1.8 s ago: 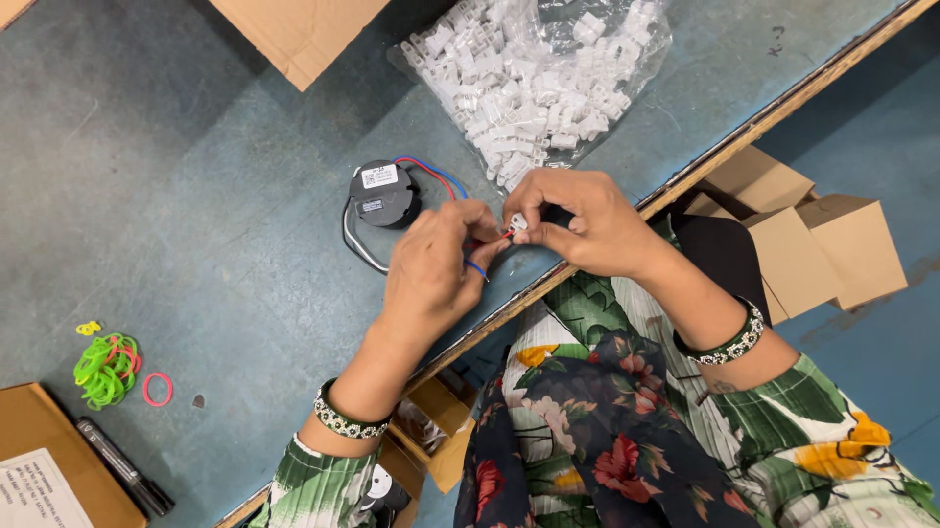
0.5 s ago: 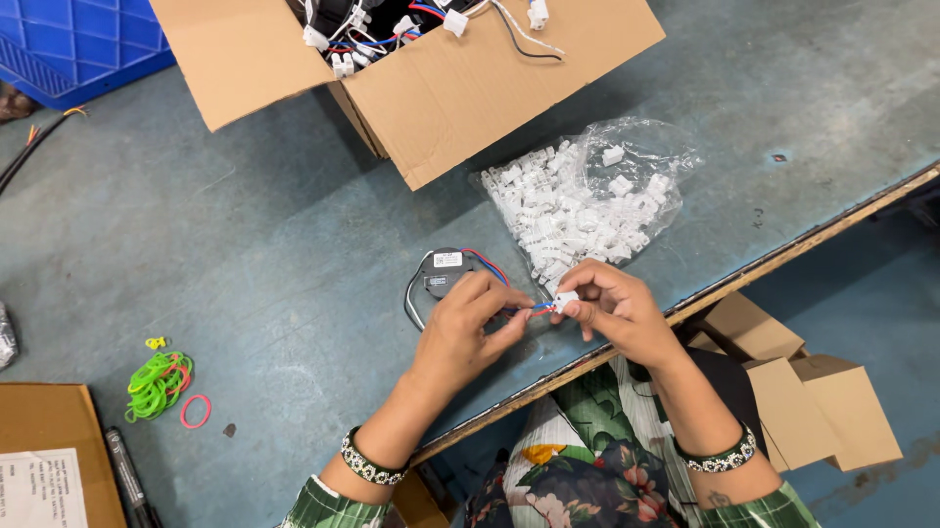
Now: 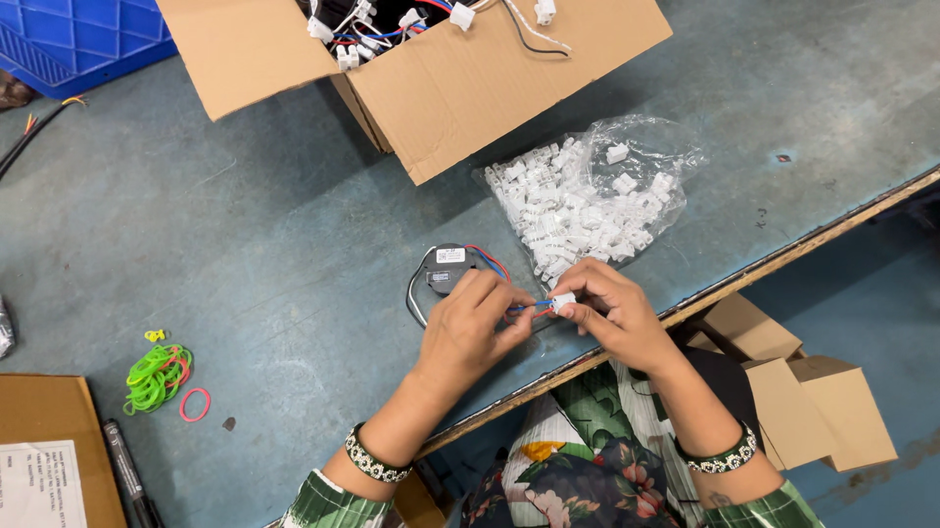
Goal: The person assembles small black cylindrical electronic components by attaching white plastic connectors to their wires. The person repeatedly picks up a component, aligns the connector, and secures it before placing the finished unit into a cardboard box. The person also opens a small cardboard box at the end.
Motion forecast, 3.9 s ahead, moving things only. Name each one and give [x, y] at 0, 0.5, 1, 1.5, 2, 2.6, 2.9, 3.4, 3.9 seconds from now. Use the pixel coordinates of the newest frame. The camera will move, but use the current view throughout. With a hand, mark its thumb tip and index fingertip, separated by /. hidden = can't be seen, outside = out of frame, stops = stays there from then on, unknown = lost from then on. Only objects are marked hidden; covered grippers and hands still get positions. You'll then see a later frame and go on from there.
black round component with wires: [449, 268] [450, 267] [450, 269] [452, 272] [442, 266] [359, 16] [367, 47] stops
white plastic connector: [562, 302] [560, 301] [563, 302] [565, 294] [506, 359] [495, 73] [495, 81] [496, 93] [496, 93]
clear bag of white connectors: [585, 199] [585, 199] [585, 199] [585, 199] [585, 199] [585, 199] [585, 199] [579, 193] [348, 245]
left hand: [530, 315]/[523, 303] [530, 314]/[522, 304] [538, 316]/[531, 306] [542, 312]/[533, 296] [469, 297]/[478, 252] [441, 45]/outside [551, 155]/[519, 55] [654, 198]/[667, 167] [244, 183]/[250, 166]
right hand: [562, 306]/[555, 297] [556, 308]/[555, 295] [558, 305]/[555, 300] [568, 299]/[559, 285] [616, 259]/[603, 248] [612, 269]/[604, 255] [610, 278]/[602, 274] [622, 275]/[615, 275] [582, 281]/[577, 276]

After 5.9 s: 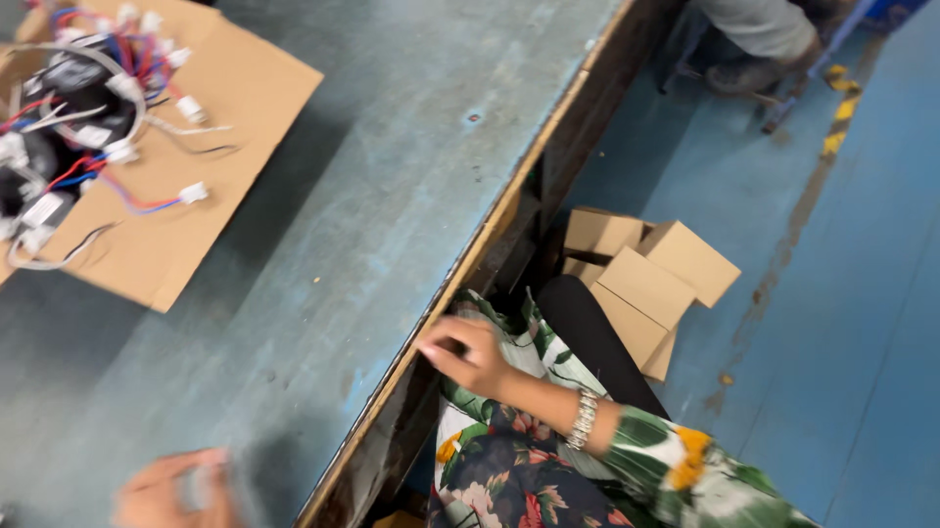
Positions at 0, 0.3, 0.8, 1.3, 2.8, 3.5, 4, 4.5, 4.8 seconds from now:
large open cardboard box of components: [117, 147] [117, 147] [117, 147] [117, 147] [47, 158] [50, 163] [67, 261] [17, 340] outside
small cardboard box: [636, 305] [636, 305] [633, 306] [664, 346] [232, 347] [244, 341] [283, 316] [252, 220] [102, 235]
left hand: [223, 471]/[207, 475] [465, 281]/[447, 254] [498, 263]/[471, 218] [535, 270]/[517, 219] [66, 270]/outside [40, 224]/outside [80, 372]/outside outside outside
right hand: [432, 349]/[427, 346] [618, 326]/[614, 322] [587, 369]/[619, 319] [586, 363]/[632, 335] [334, 382]/[368, 284] [342, 383]/[374, 283] [360, 354]/[405, 269] [312, 277]/[359, 178] [199, 298]/[223, 186]

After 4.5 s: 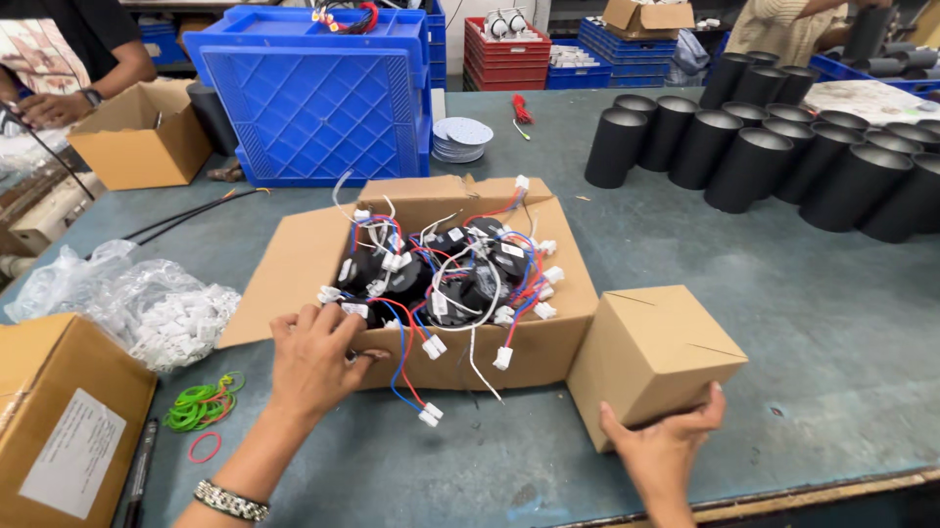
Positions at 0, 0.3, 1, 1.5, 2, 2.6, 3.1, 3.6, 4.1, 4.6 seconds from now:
large open cardboard box of components: [429, 286] [358, 254] [342, 254] stops
small cardboard box: [654, 364] [562, 299] [541, 349] [651, 446] [678, 439] [661, 420] [636, 402] [628, 405] [578, 377] [588, 364]
left hand: [375, 357]/[358, 325] [306, 318]/[285, 288] [283, 311]/[281, 247] [505, 387]/[488, 333] [513, 419]/[513, 387] [507, 427]/[509, 411] [512, 417]/[515, 402] [571, 449]/[542, 345] [524, 354]/[520, 310] [589, 461]/[553, 356]
right hand: [602, 409]/[713, 390] [521, 351]/[612, 316] [526, 414]/[609, 350] [657, 518]/[727, 412] [698, 499]/[750, 417] [686, 471]/[743, 383] [648, 467]/[692, 393] [580, 452]/[679, 425] [580, 480]/[657, 449] [559, 432]/[628, 407]

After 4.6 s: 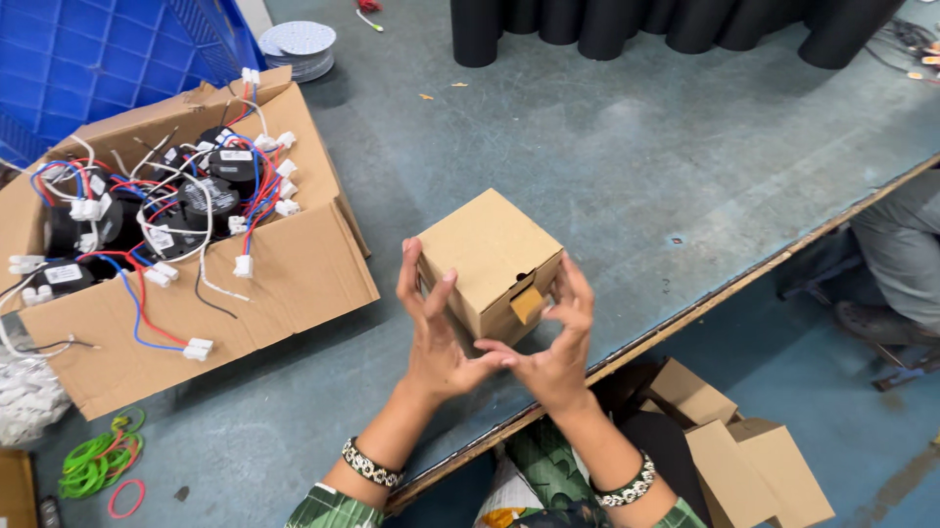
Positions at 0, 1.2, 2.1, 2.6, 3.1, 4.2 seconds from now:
small cardboard box: [489, 267] [462, 278] [479, 263] [465, 266] [469, 267] [489, 263]
left hand: [516, 359]/[448, 273] [506, 353]/[473, 366] [477, 311]/[462, 272] [478, 311]/[460, 267] [466, 308]/[442, 259] [469, 311]/[436, 223]
right hand: [482, 342]/[538, 295] [466, 305]/[461, 214] [527, 214]/[527, 208] [523, 193]/[517, 175] [496, 279]/[466, 244] [524, 326]/[537, 299]

